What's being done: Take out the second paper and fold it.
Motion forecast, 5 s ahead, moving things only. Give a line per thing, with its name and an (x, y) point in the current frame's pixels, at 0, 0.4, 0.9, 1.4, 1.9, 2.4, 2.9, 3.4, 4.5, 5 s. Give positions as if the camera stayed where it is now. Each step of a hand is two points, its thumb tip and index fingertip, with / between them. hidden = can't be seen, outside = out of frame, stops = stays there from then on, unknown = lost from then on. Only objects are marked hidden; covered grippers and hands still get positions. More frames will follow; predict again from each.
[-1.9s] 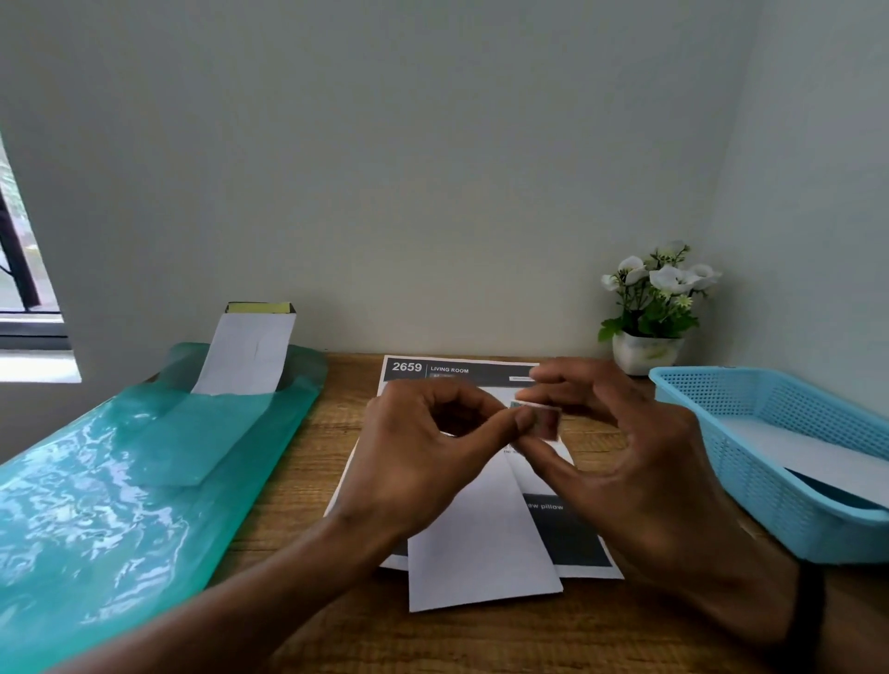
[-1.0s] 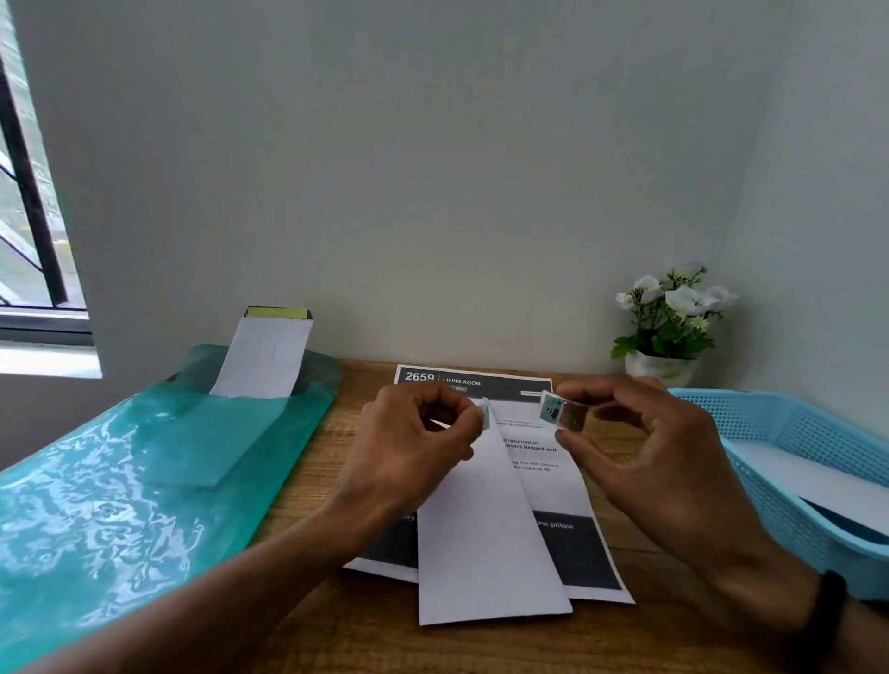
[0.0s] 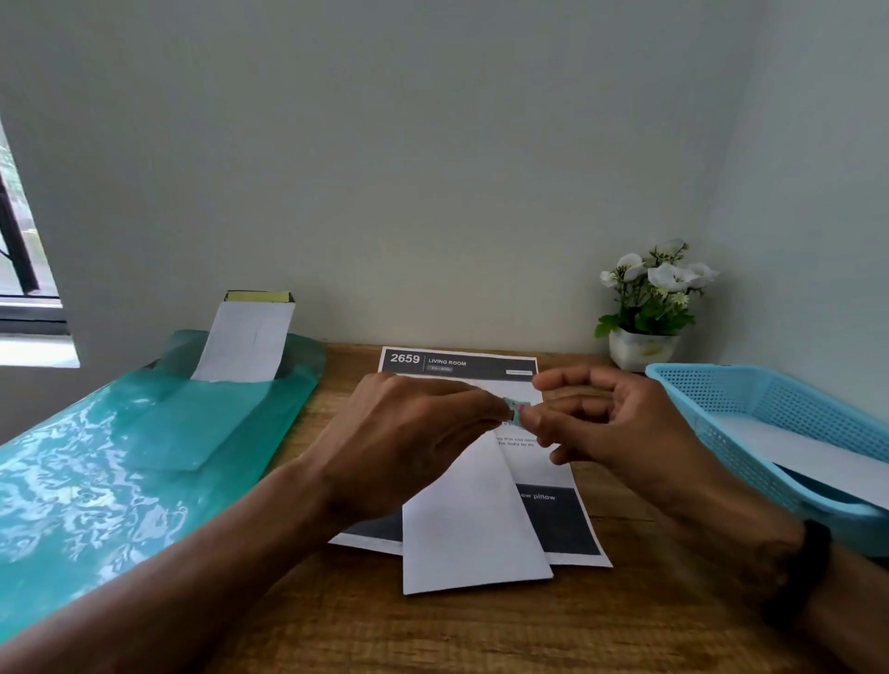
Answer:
teal stamp sticker: (513, 411) (497, 440) (528, 358) (617, 313) (514, 419) (514, 423) (512, 432) (511, 429) (499, 389) (402, 342)
plain white envelope: (468, 497) (468, 497) (487, 466) (532, 360) (460, 304) (462, 312) (449, 305) (458, 296) (412, 243) (613, 178)
left hand: (492, 424)/(509, 404) (427, 359)/(395, 325) (459, 411)/(442, 377) (534, 464)/(541, 439) (489, 404)/(489, 391) (489, 406)/(491, 393) (506, 426)/(495, 396) (500, 421)/(484, 392) (441, 269)/(422, 257) (501, 282)/(492, 266)
right hand: (526, 415)/(536, 385) (516, 453)/(519, 395) (523, 425)/(561, 336) (590, 348)/(667, 285) (520, 414)/(548, 342) (517, 420)/(542, 345) (514, 428)/(532, 356) (523, 424)/(538, 373) (542, 302)/(546, 253) (652, 184)/(651, 163)

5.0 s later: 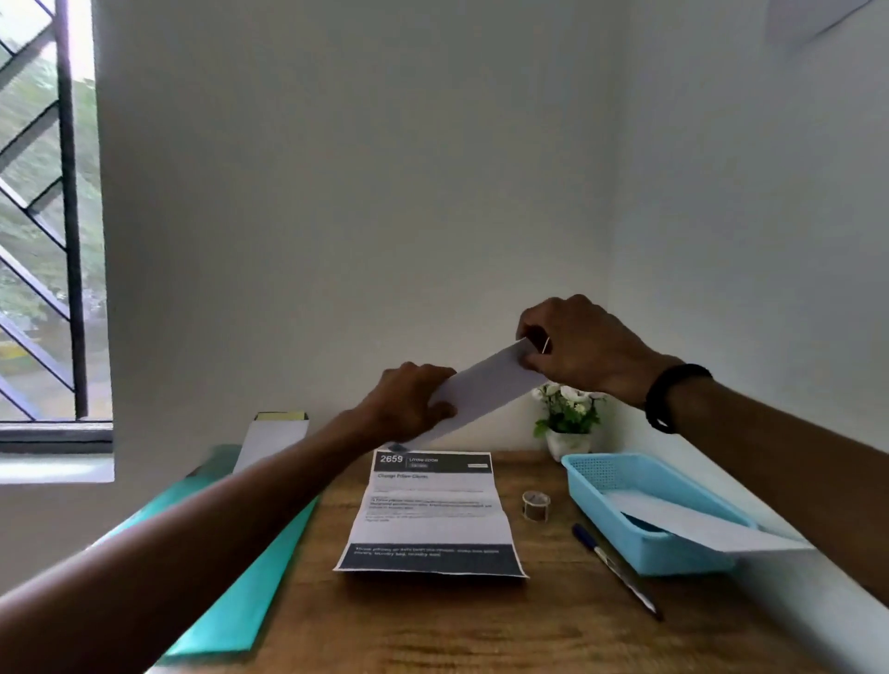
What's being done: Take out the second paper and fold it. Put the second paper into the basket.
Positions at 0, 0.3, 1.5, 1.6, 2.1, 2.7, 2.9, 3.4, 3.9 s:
plain white envelope: (475, 391) (552, 392) (741, 523) (747, 520) (726, 528) (742, 541) (716, 525) hidden hidden
left hand: (455, 407)/(451, 397) (526, 395)/(522, 353) (732, 572)/(744, 541) (730, 569)/(744, 536) (713, 573)/(737, 548) (716, 562)/(719, 524) (713, 548)/(702, 515) (502, 480)/(499, 474) (261, 477)/(254, 463)
right hand: (522, 361)/(523, 350) (610, 374)/(603, 369) (797, 550)/(785, 518) (799, 530)/(779, 510) (791, 547)/(768, 532) (750, 557)/(746, 538) (707, 579)/(694, 518) (501, 507)/(501, 474) (299, 474)/(311, 469)

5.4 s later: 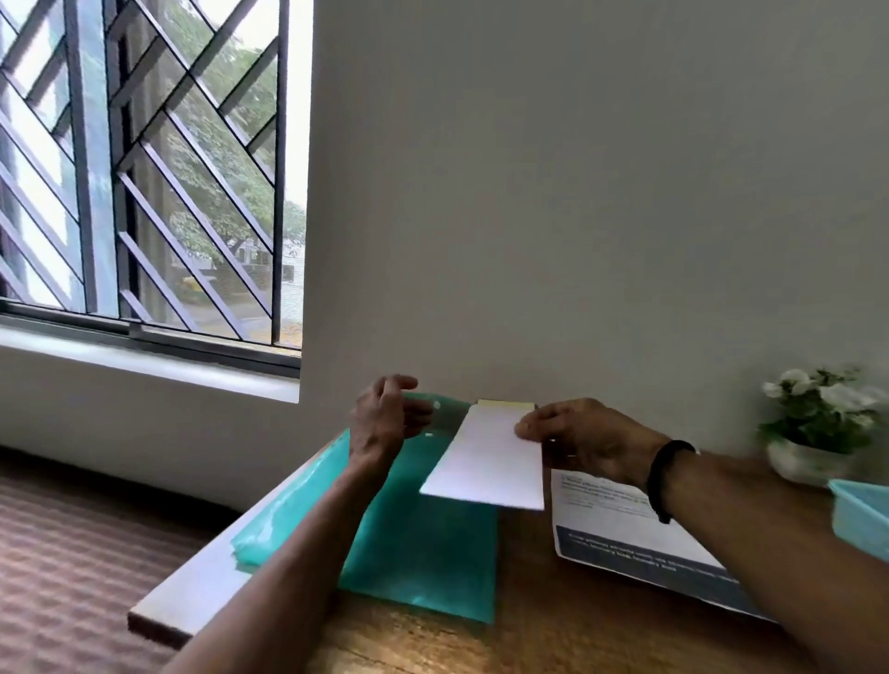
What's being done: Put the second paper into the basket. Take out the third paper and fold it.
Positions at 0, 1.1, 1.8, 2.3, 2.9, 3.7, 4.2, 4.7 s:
printed paper sheet: (632, 531) (638, 514) (642, 526) (663, 542) (665, 552) (662, 518) (642, 504) (661, 483)
white envelope with yellow flap: (492, 454) (520, 536) stops
left hand: (407, 385)/(422, 387) (572, 448)/(559, 444) (557, 420)/(558, 417) (581, 450)/(584, 439) (558, 451)/(589, 451) (583, 457)/(586, 448) (562, 439)/(576, 424) (591, 446)/(587, 439)
right hand: (518, 438)/(519, 433) (667, 499)/(702, 507) (714, 462)/(717, 444) (727, 488)/(728, 454) (730, 459)/(711, 460) (734, 484)/(736, 462) (726, 478)/(706, 455) (731, 476)/(733, 448)

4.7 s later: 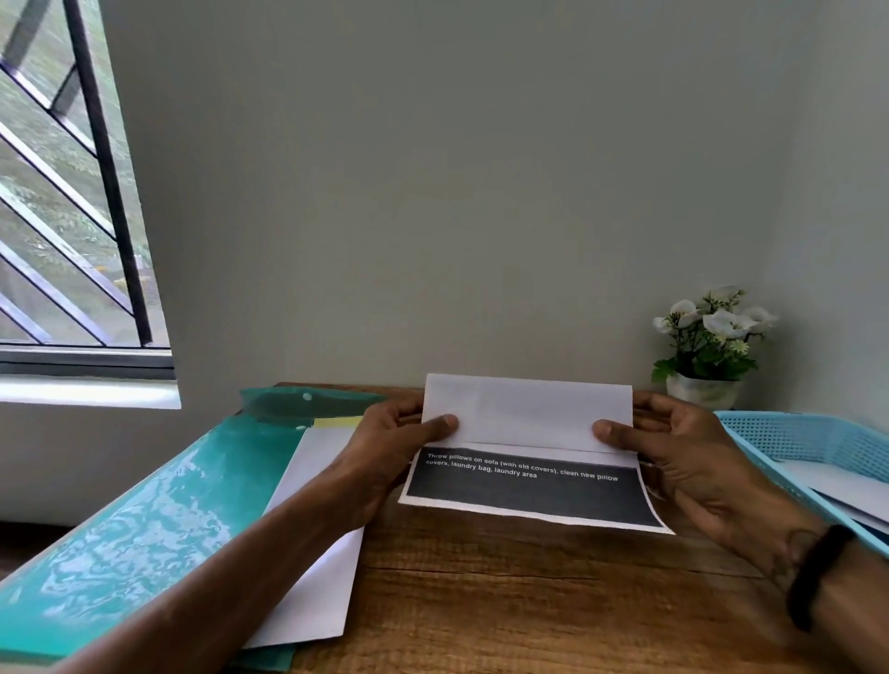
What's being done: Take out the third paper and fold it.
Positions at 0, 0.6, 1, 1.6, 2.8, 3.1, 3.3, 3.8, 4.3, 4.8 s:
printed paper sheet: (528, 447) (522, 421) (512, 419) (513, 442) (552, 388) (532, 413) (521, 426) (524, 441) (522, 469) (500, 463)
white envelope with yellow flap: (320, 556) (320, 556) (320, 556) (320, 556) (283, 417) (260, 440) (281, 465) (279, 478) (296, 470) (300, 463)
left hand: (453, 418)/(456, 409) (411, 382)/(433, 394) (435, 417)/(421, 374) (448, 408)/(449, 401) (328, 330)/(345, 332) (370, 382)/(382, 394) (382, 390)/(380, 408) (389, 393)/(378, 425) (410, 397)/(393, 425) (410, 394)/(396, 418)
right hand: (596, 430)/(603, 397) (593, 436)/(587, 415) (614, 385)/(591, 379) (566, 451)/(571, 434) (614, 421)/(605, 407) (563, 474)/(573, 452) (560, 444)/(586, 420) (562, 445)/(578, 418) (544, 468)/(563, 439) (561, 451)/(570, 432)

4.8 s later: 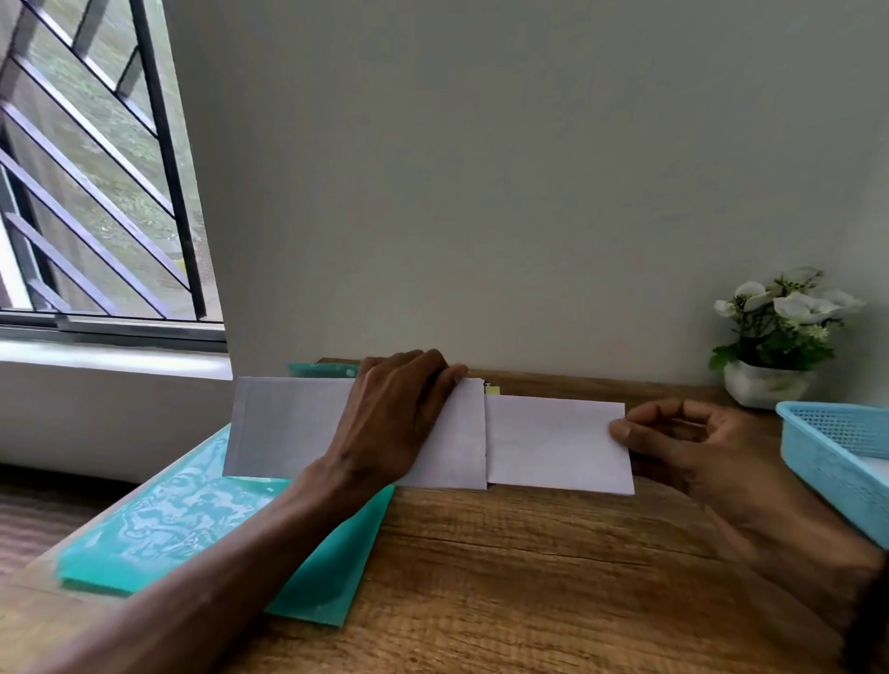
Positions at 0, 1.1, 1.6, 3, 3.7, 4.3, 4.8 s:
small roll of stamp stickers: hidden hidden hidden hidden (718, 474) (652, 459) (596, 446)
white envelope with yellow flap: (354, 431) (532, 386) (563, 459) (625, 589) (585, 588) (552, 474) (580, 484)
left hand: (458, 369)/(443, 394) (628, 337)/(584, 363) (688, 388)/(664, 383) (549, 432)/(571, 434) (522, 414)/(519, 418) (582, 484)/(532, 431) (626, 474)/(621, 419)
right hand: (616, 434)/(624, 415) (620, 421)/(625, 401) (632, 425)/(627, 409) (624, 429)/(631, 412) (507, 486)/(519, 434) (646, 449)/(649, 411) (599, 434)/(612, 418)

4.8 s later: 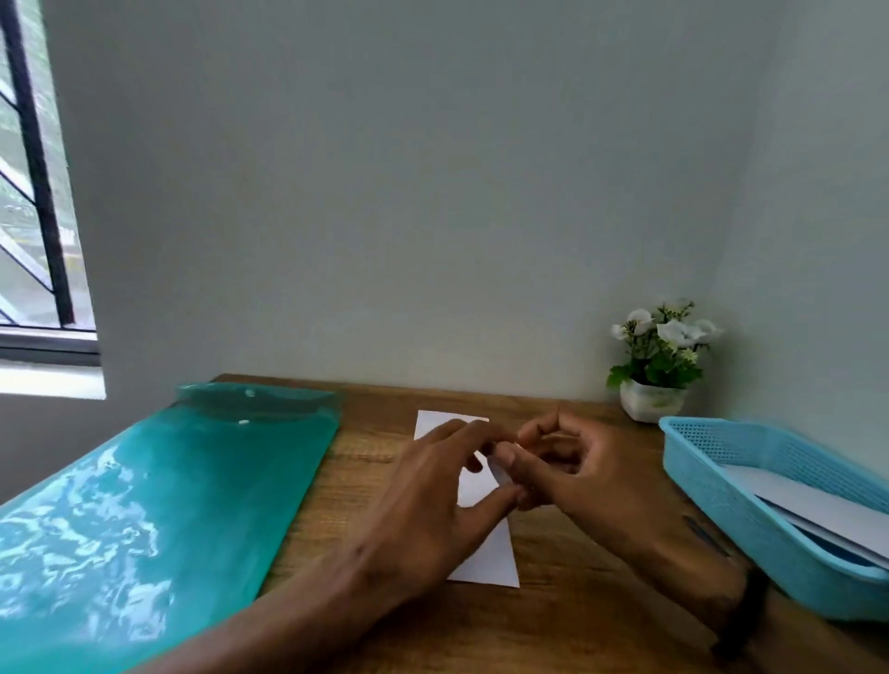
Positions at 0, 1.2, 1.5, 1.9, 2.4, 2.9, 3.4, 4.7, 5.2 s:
small roll of stamp stickers: (500, 466) (516, 466) (517, 475) (517, 474) (523, 459) (530, 456) (508, 471) hidden hidden
pink stamp sticker: hidden hidden hidden hidden (506, 452) (512, 450) (489, 454) (515, 471) (505, 473)
left hand: (527, 492)/(524, 437) (498, 450)/(506, 437) (498, 458)/(501, 456) (494, 461)/(493, 465) (510, 459)/(505, 438) (510, 465)/(515, 449) (494, 444)/(478, 446) (505, 474)/(511, 458) (454, 430)/(414, 394)
right hand: (503, 454)/(516, 437) (517, 498)/(505, 434) (519, 504)/(502, 438) (522, 497)/(509, 437) (527, 477)/(521, 436) (528, 478)/(530, 452) (515, 479)/(512, 470) (530, 477)/(528, 456) (523, 489)/(527, 450)

